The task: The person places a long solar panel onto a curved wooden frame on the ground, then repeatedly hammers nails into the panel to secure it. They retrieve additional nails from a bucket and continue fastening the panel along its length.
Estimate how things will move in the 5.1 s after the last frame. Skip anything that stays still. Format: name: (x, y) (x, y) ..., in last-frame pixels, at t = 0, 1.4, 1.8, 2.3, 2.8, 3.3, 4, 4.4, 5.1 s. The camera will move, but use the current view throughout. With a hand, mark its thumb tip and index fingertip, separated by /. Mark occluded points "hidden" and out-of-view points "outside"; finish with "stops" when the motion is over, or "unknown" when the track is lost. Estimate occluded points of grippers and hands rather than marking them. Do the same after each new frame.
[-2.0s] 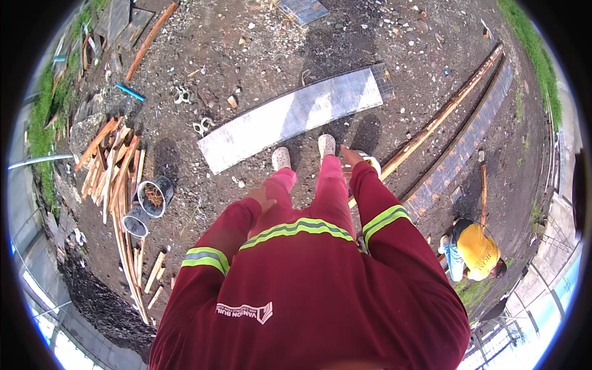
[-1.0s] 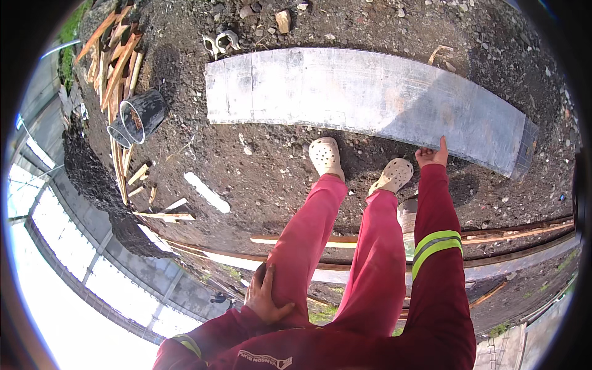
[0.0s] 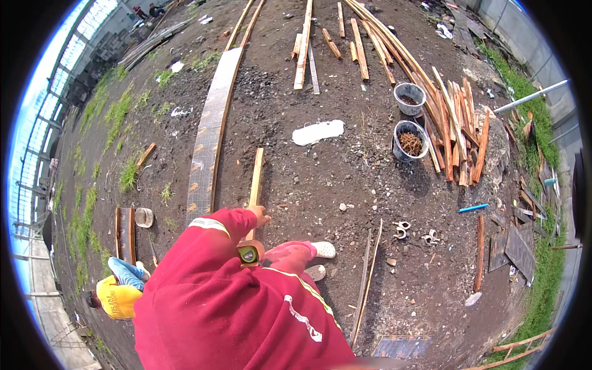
whitish-grey plywood board: (370, 277) (343, 153) (316, 114) (302, 92) (284, 70) (284, 44) (294, 27) stops
dark panel with gold crocodile print: (362, 285) (276, 149) (255, 103) (241, 77) (230, 45) (234, 5) (216, 18) (203, 9) (218, 3)
left hand: (270, 219)/(262, 210) (268, 146)/(272, 150) (247, 106)/(253, 108) (226, 82)/(230, 84) (217, 50)/(220, 51) (232, 10)/(233, 14) (196, 16)/(197, 18) (184, 14)/(186, 15) (204, 7)/(206, 8)
right hand: (364, 347)/(355, 346) (375, 141)/(370, 153) (353, 79)/(352, 85) (310, 49)/(310, 53) (289, 27)/(289, 31) (284, 13)/(281, 17) (242, 22)/(240, 23) (217, 10)/(216, 11) (214, 17)/(215, 19)

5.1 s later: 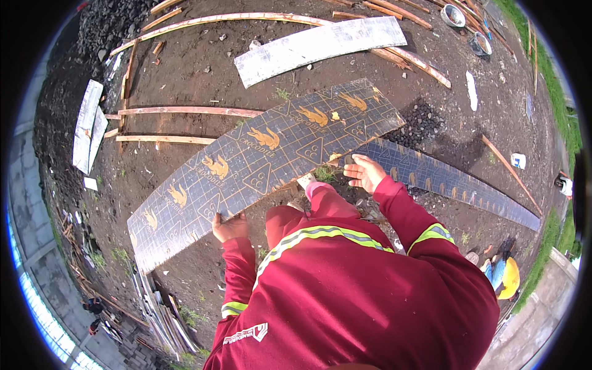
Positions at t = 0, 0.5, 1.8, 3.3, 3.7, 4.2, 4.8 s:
dark panel with gold crocodile print: (259, 153) (222, 125) (253, 130) (256, 138) (256, 138) (260, 140) (249, 138)
left hand: (215, 214)/(220, 207) (148, 182)/(152, 172) (191, 132)/(193, 131) (205, 143)/(210, 149) (205, 145)/(211, 151) (209, 145)/(213, 152) (212, 147)/(218, 152)
right hand: (357, 157)/(353, 157) (367, 165)/(367, 167) (320, 162)/(317, 164) (324, 166)/(322, 170) (324, 165)/(321, 170) (329, 167)/(328, 172) (335, 169)/(334, 172)

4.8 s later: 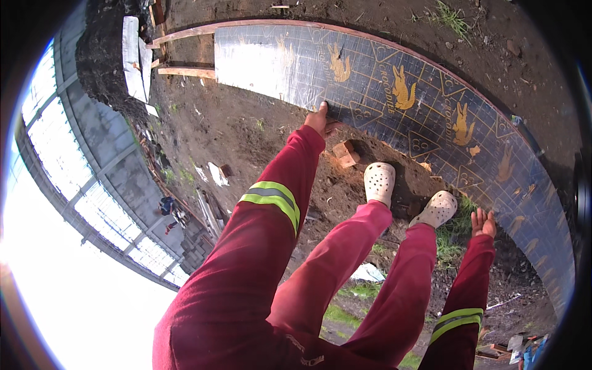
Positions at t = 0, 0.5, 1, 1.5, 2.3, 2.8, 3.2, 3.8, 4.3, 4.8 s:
dark panel with gold crocodile print: (393, 92) (410, 110) (410, 103) (407, 107) (350, 61) stops
left hand: (325, 101)/(334, 110) (315, 97)/(322, 106) (312, 95)/(318, 104) (310, 95)/(314, 103) (338, 165)/(332, 170) (296, 205)/(298, 206) (248, 248)/(255, 240) (237, 278)/(243, 271) (205, 237)/(214, 233) (177, 218)/(186, 213)
right hand: (492, 211)/(489, 210) (488, 209)/(483, 207) (515, 189)/(533, 185) (535, 180)/(541, 162) (470, 265)/(486, 256) (400, 346)/(408, 339) (433, 345)/(442, 335) (472, 332)/(481, 319) (405, 339)/(417, 332) (309, 296)/(330, 289)

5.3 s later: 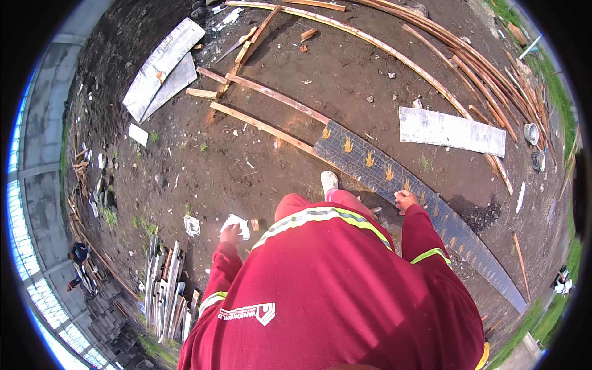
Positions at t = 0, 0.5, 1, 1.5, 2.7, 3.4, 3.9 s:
green-handled claw hammer: (432, 296) (432, 296) (302, 253) (288, 249) (341, 279) (345, 283) (298, 267)
left hand: (240, 224)/(239, 225) (215, 189)/(214, 191) (211, 106)/(211, 112) (217, 111)/(216, 115) (210, 125)/(209, 129) (214, 117)/(214, 121) (222, 118)/(221, 119)
right hand: (394, 194)/(395, 195) (356, 188)/(355, 195) (294, 227)/(294, 232) (262, 252)/(264, 247) (313, 236)/(293, 236) (341, 290)/(316, 270) (304, 251)/(287, 255)

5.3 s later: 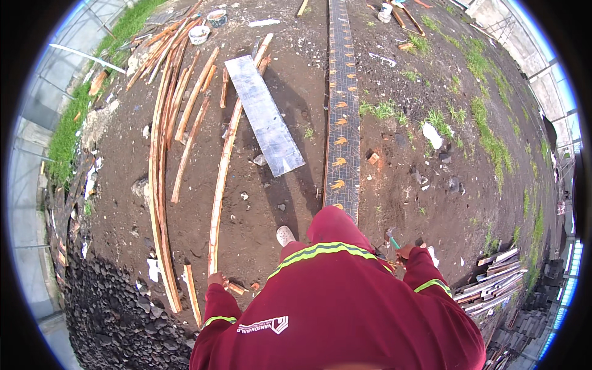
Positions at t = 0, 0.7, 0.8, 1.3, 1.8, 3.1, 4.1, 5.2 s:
green-handled claw hammer: (395, 243) (357, 245) (364, 241) (373, 186) (337, 171) (310, 100) (363, 112) (353, 136)
left hand: (221, 272)/(224, 274) (229, 194)/(227, 198) (226, 179)/(224, 183) (237, 130)/(236, 131) (276, 61)/(272, 61) (320, 55)/(331, 58) (329, 102)/(344, 104) (329, 101)/(345, 104)
right hand: (395, 251)/(397, 257) (356, 263)/(358, 265) (358, 252)/(359, 256) (366, 193)/(365, 198) (328, 173)/(326, 177) (297, 95)/(299, 104) (353, 113)/(358, 117) (342, 135)/(347, 140)

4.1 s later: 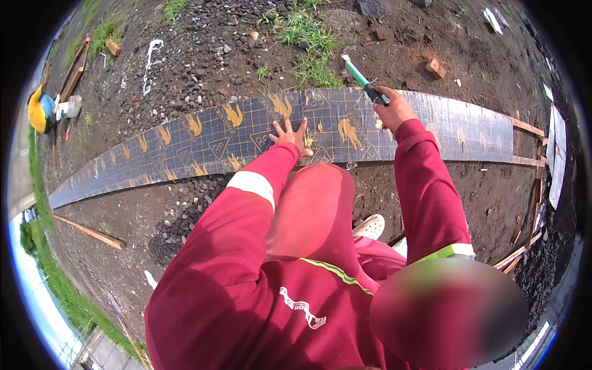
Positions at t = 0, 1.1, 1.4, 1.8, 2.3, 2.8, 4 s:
green-handled claw hammer: (361, 79) (437, 114) (450, 157) (445, 157) (445, 158) (450, 161) (317, 81)
left hand: (311, 153)/(305, 119) (304, 152)/(301, 116) (300, 149)/(296, 114) (301, 140)/(293, 113) (304, 147)/(299, 115) unknown
right hand: (377, 108)/(377, 92) (445, 143)/(446, 129) (451, 185)/(453, 171) (444, 191)/(446, 173) (444, 188)/(448, 173) (451, 190)/(456, 176) (335, 91)/(330, 81)

